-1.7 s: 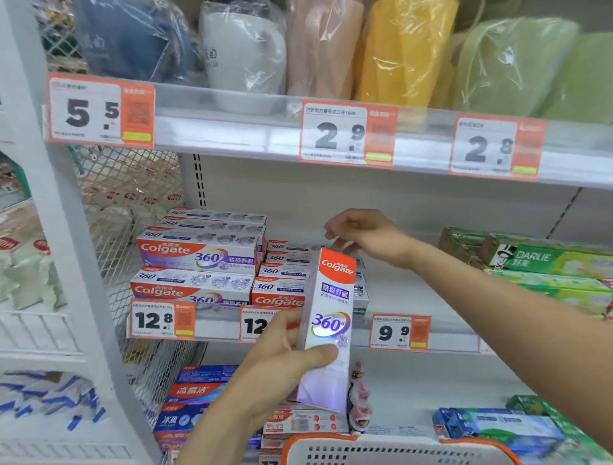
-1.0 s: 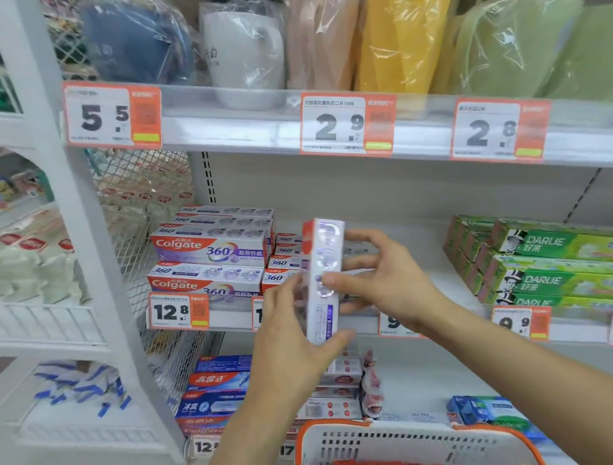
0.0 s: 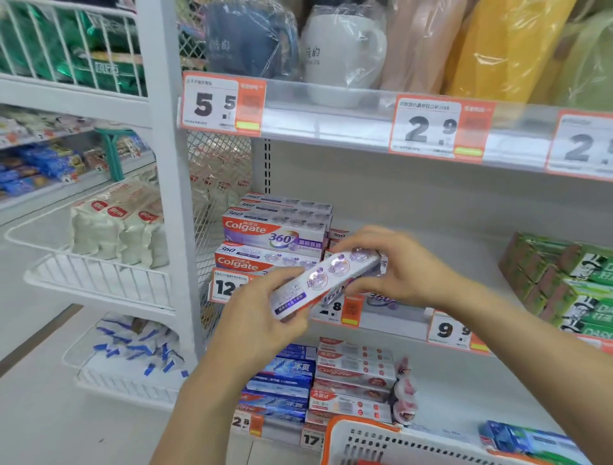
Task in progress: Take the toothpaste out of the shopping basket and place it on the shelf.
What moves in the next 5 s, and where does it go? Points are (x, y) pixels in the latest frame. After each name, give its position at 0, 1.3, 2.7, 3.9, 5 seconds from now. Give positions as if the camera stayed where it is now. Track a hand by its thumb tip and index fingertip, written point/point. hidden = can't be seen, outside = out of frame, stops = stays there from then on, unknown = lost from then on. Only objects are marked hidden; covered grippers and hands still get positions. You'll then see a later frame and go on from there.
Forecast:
purple Colgate 360 toothpaste box: (326, 280) (268, 244) hidden (259, 243) (259, 243)
Colgate 360 box with green label: hidden hidden outside outside (395, 237)
Colgate 360 box with green label: hidden hidden outside outside (387, 364)
left hand: (310, 310)/(310, 266) (281, 302)/(259, 253) outside (443, 437)/(417, 411) (357, 321)/(354, 320)
right hand: (344, 291)/(332, 250) (287, 270)/(293, 218) outside (588, 443)/(560, 398) (420, 234)/(434, 225)

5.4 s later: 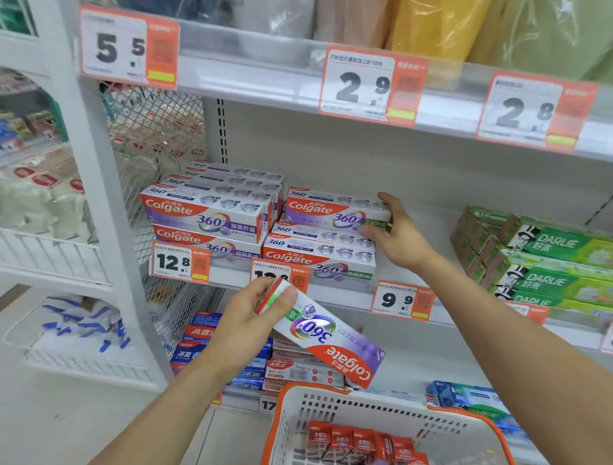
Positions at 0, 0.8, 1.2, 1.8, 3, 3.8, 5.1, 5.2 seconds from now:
Colgate 360 box with green label: (337, 213) (331, 210) (319, 190) stops
Colgate 360 box with green label: (322, 333) (326, 321) (331, 303) (349, 325) (317, 218) (326, 222) hidden hidden
left hand: (292, 292)/(293, 291) (292, 285)/(294, 284) (278, 272)/(290, 271) (357, 346)/(343, 317) (263, 241)/(253, 191) (287, 236)/(274, 201) outside outside
right hand: (364, 225)/(379, 196) (368, 221)/(376, 200) (368, 295)/(352, 281) (365, 290)/(361, 243) (336, 233)/(329, 203) (358, 239)/(358, 218) outside outside

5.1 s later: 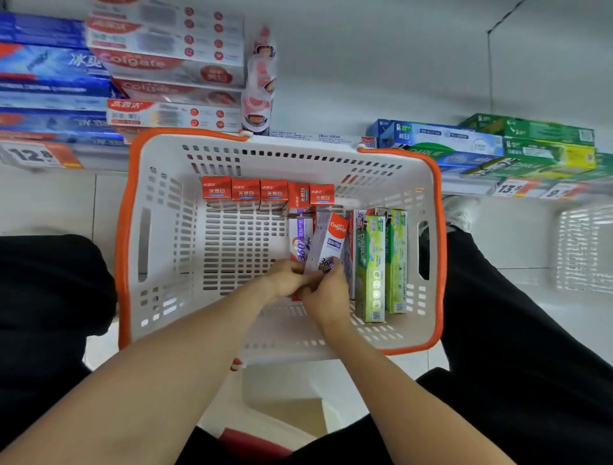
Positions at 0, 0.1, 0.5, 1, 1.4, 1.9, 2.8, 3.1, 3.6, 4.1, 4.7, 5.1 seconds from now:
purple Colgate 360 toothpaste box: (328, 245) (326, 253) (313, 261) (354, 244) (347, 256) (322, 279) hidden (256, 72) (224, 104) hidden hidden hidden
purple Colgate 360 toothpaste box: (300, 242) (300, 242) (300, 242) (301, 257) (305, 259) (287, 288) (84, 113) (139, 119) (93, 106) hidden hidden hidden
left hand: (325, 276)/(317, 283) (319, 284)/(313, 289) (306, 272)/(302, 272) (305, 255)/(291, 262) (316, 267)/(303, 267) (298, 279)/(302, 277) (156, 121)/(170, 85) (208, 111)/(203, 80) (203, 159)/(186, 85) outside unknown
right hand: (307, 289)/(323, 267) (301, 296)/(328, 276) (302, 296)/(317, 287) (346, 275)/(367, 268) (343, 278)/(367, 273) (314, 304)/(331, 295) (248, 182)/(239, 107) (236, 197)/(274, 94) (289, 172)/(274, 112) unknown

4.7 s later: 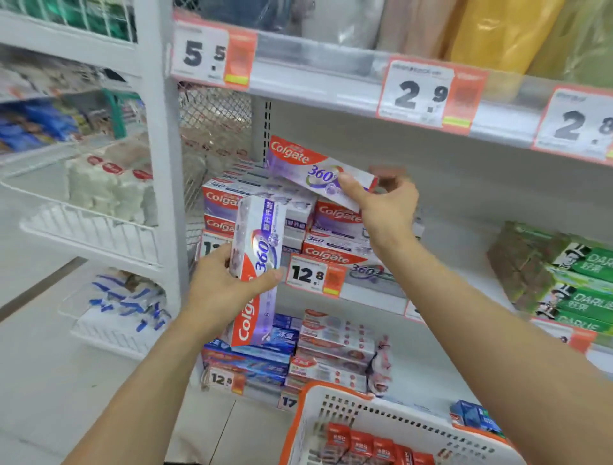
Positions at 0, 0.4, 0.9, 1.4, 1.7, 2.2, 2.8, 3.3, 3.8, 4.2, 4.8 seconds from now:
purple Colgate 360 toothpaste box: (321, 174) (268, 163) (254, 163) (254, 163) (254, 163) (254, 163) hidden hidden hidden hidden hidden
purple Colgate 360 toothpaste box: (257, 270) (242, 259) (257, 234) (265, 147) (256, 167) (265, 169) hidden hidden hidden hidden hidden
left hand: (280, 274)/(261, 262) (272, 272)/(252, 253) (271, 276)/(261, 220) (282, 255)/(271, 211) (298, 256)/(291, 206) (302, 250)/(291, 206) outside outside outside outside outside
right hand: (340, 174)/(368, 171) (293, 167)/(305, 151) (279, 245)/(263, 205) (294, 150)/(306, 131) (285, 178)/(293, 156) (299, 182)/(304, 155) (439, 462)/(444, 464) outside outside outside outside

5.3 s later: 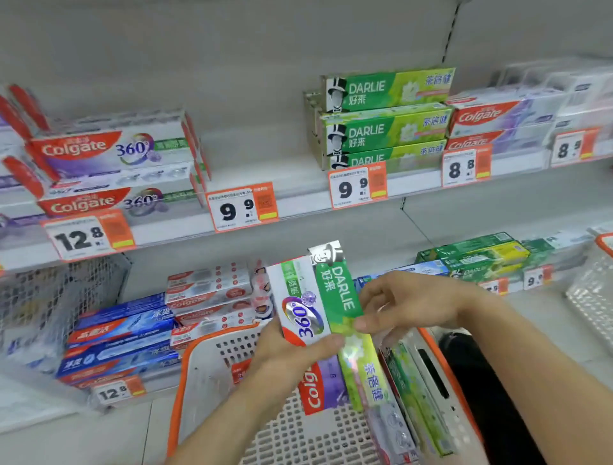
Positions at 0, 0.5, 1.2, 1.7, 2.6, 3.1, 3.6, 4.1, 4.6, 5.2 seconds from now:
Colgate 360 box with green label: (306, 331) (244, 270) (265, 236) (265, 238) (265, 245) (197, 289) (66, 121) (71, 158) (90, 146) (113, 145)
green Darlie toothpaste box: (349, 324) (298, 267) (376, 88) stops
left hand: (349, 347)/(332, 318) (292, 283)/(283, 263) (299, 234)/(276, 225) (307, 235)/(283, 223) (307, 256)/(289, 226) (221, 319)/(214, 284) (55, 212)/outside (78, 224)/(9, 161) (81, 220)/(21, 164) (136, 229)/(108, 176)
right hand: (354, 327)/(355, 317) (299, 280)/(298, 247) (410, 94)/(381, 64) (391, 110)/(368, 67) (349, 95)/(334, 74) (250, 259)/(243, 237) (157, 126)/(150, 86) (135, 177)/(121, 113) (134, 157)/(143, 107) (188, 154)/(171, 102)

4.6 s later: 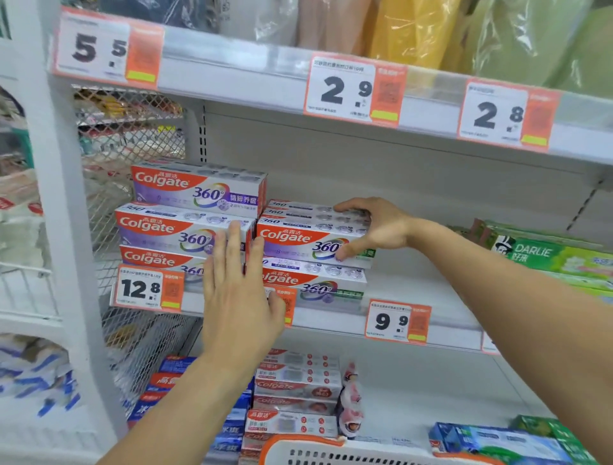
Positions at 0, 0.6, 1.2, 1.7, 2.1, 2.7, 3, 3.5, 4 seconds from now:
left hand: (273, 292)/(256, 237) (306, 314)/(299, 260) (311, 314)/(299, 261) (426, 433)/(422, 433) outside outside outside outside outside
right hand: (336, 256)/(334, 211) (361, 259)/(354, 213) (357, 268)/(363, 213) (473, 451)/(479, 446) outside outside outside outside outside

